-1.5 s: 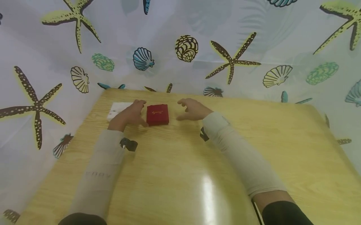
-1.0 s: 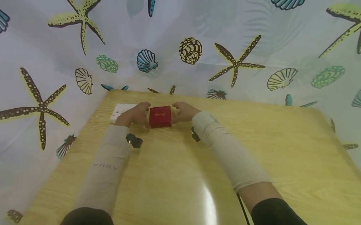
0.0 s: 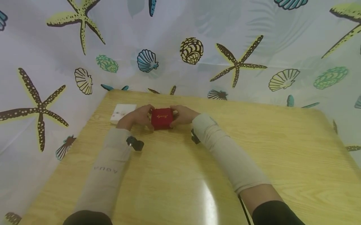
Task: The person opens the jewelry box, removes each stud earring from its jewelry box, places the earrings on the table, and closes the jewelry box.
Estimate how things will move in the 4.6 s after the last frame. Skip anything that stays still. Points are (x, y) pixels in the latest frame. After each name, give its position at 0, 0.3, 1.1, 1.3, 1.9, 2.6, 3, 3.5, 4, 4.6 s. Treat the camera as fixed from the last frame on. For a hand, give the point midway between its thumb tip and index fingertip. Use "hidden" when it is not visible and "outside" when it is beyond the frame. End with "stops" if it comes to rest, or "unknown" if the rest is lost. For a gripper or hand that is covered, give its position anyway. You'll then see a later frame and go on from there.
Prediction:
red jewelry box lid with gold lettering: (162, 117) (164, 118) (172, 126) (176, 129) (188, 137) (199, 149) stops
red jewelry box base with black insert: (162, 127) (164, 128) (172, 136) (176, 139) (188, 148) (199, 161) stops
left hand: (157, 119) (159, 120) (167, 127) (171, 129) (182, 138) (192, 148) stops
right hand: (172, 115) (174, 117) (182, 124) (186, 127) (198, 136) (209, 148) (207, 146) (198, 150) stops

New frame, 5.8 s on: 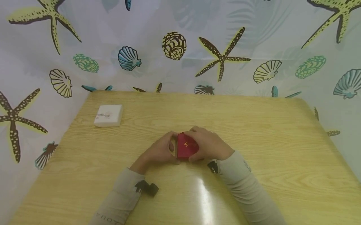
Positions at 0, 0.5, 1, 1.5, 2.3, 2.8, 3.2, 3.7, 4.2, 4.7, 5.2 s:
red jewelry box lid with gold lettering: (187, 146) (188, 146) (188, 146) (190, 145) (218, 128) (232, 123) (235, 120) (234, 121) stops
red jewelry box base with black insert: (187, 158) (186, 158) (187, 158) (187, 158) (191, 149) stops
right hand: (187, 146) (187, 146) (187, 146) (187, 146) (213, 125) (227, 119) (231, 118) (231, 119) (229, 119) (227, 116) (216, 121)

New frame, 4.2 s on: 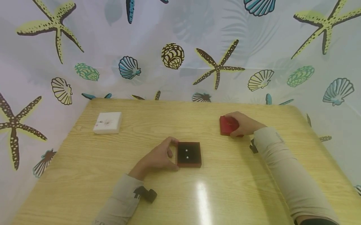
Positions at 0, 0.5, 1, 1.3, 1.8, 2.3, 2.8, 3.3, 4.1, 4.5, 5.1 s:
right hand: (226, 125) (223, 122) (213, 127) (206, 132) (194, 142) (189, 147) (187, 148) (187, 148) (188, 149) (188, 148) (191, 145)

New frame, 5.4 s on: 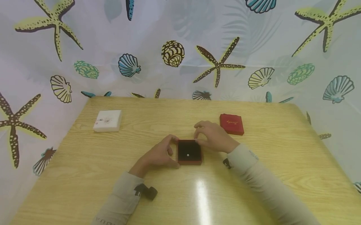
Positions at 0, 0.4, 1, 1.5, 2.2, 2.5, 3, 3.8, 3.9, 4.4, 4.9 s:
small white stud earring: (196, 140) (202, 137) (215, 132) (220, 133) stops
right hand: (196, 139) (203, 136) (216, 130) (221, 134) (223, 135) (224, 136) (217, 131) (191, 151) (190, 152) (190, 154) (188, 154)

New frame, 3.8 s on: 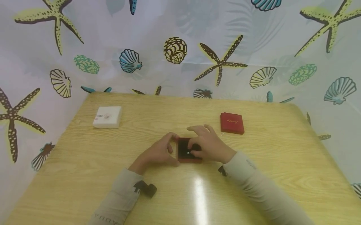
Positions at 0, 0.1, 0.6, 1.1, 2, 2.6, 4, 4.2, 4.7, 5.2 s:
small white stud earring: (188, 153) (188, 153) (188, 153) (188, 153) (189, 153) (199, 146) (225, 136) stops
right hand: (192, 150) (191, 150) (190, 152) (189, 153) (191, 152) (199, 144) (227, 136) stops

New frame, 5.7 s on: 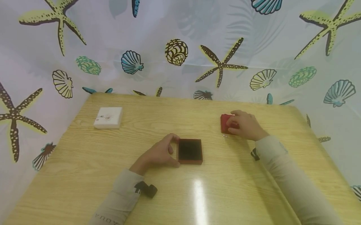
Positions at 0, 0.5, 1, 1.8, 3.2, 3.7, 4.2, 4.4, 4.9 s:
red jewelry box lid with gold lettering: (228, 123) (230, 124) (229, 124) (229, 123) (203, 131) (193, 141) (187, 147) stops
red jewelry box base with black insert: (191, 151) (190, 151) (190, 151) (190, 152) (190, 152) (190, 155) (189, 161) stops
right hand: (227, 127) (225, 122) (222, 124) (224, 123) (198, 131) (189, 140) (184, 145) stops

